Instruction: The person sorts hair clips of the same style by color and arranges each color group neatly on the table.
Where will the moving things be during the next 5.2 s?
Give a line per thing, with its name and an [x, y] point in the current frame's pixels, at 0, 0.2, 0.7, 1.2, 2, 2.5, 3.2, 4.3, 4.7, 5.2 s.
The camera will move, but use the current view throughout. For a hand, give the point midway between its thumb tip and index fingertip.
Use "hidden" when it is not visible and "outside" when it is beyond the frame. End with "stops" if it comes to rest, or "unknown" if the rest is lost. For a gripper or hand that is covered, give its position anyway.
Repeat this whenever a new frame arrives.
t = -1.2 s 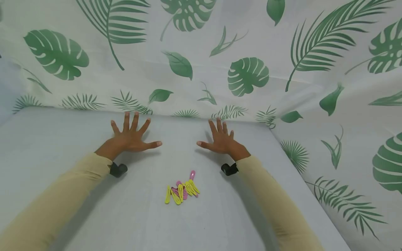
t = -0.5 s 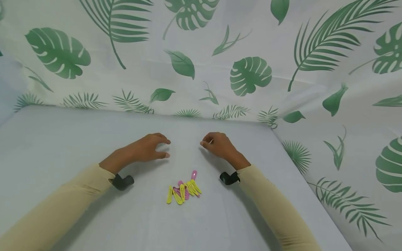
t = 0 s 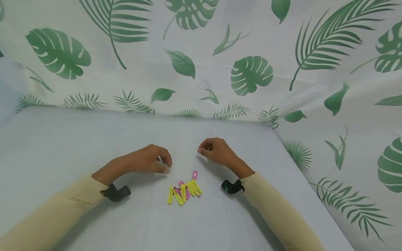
yellow hair clip: [170, 196] [170, 196] [171, 196] [171, 198] [161, 205] [166, 196] [172, 171] [172, 143] [175, 142] [177, 140]
yellow hair clip: [194, 188] [194, 188] [194, 188] [194, 189] [194, 186] [195, 185] [195, 174] [194, 144] [192, 142] [186, 141]
left hand: [176, 169] [179, 177] [182, 198] [180, 200] [178, 202] [181, 193] [183, 167] [181, 140] [184, 138] [184, 137]
right hand: [205, 151] [203, 155] [201, 168] [198, 182] [198, 188] [197, 183] [197, 171] [199, 139] [198, 137] [193, 136]

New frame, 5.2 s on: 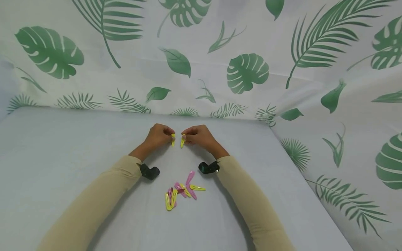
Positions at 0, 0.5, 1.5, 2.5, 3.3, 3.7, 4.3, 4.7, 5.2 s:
right hand: [190, 136] [186, 136] [186, 132] [186, 147] [187, 173] [185, 186] [179, 196] [177, 198] [179, 195]

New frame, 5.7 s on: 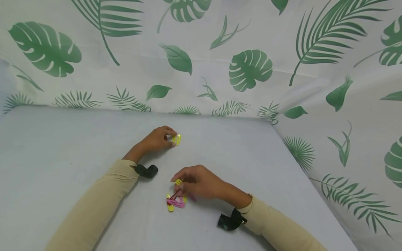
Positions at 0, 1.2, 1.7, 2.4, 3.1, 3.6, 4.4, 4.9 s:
yellow hair clip: [180, 184] [189, 158] [189, 146] [188, 140] [187, 139] stops
right hand: [183, 185] [193, 155] [193, 143] [193, 136] [192, 135] [192, 136] [193, 133] [197, 135]

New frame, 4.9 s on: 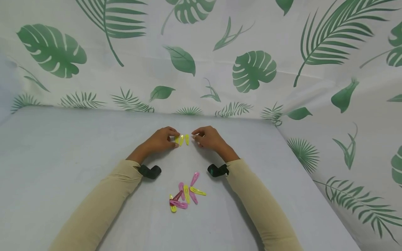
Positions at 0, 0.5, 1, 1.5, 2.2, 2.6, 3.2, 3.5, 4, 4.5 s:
right hand: [200, 136] [198, 144] [197, 155] [200, 168] [202, 183] [199, 190] [198, 193] [197, 193] [197, 192] [198, 189]

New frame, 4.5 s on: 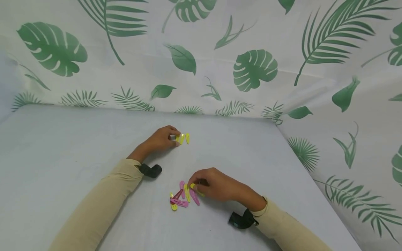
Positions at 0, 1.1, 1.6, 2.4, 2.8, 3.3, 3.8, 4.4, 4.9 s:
yellow hair clip: [196, 189] [198, 159] [197, 153] [195, 140] stops
right hand: [199, 187] [202, 156] [202, 149] [201, 137] [198, 135] [199, 135] [199, 135] [199, 132] [203, 134]

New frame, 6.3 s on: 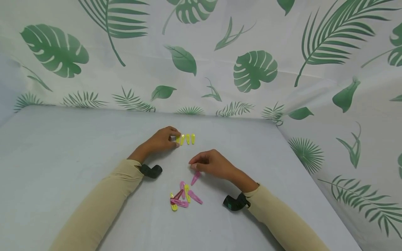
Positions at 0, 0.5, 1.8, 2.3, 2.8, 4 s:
yellow hair clip: [187, 193] [187, 193] [187, 192] [188, 184] [189, 177] [198, 152]
pink hair clip: [195, 178] [194, 183] hidden [195, 188] stops
right hand: [198, 165] [195, 175] [190, 187] [193, 179] [192, 171] [203, 147]

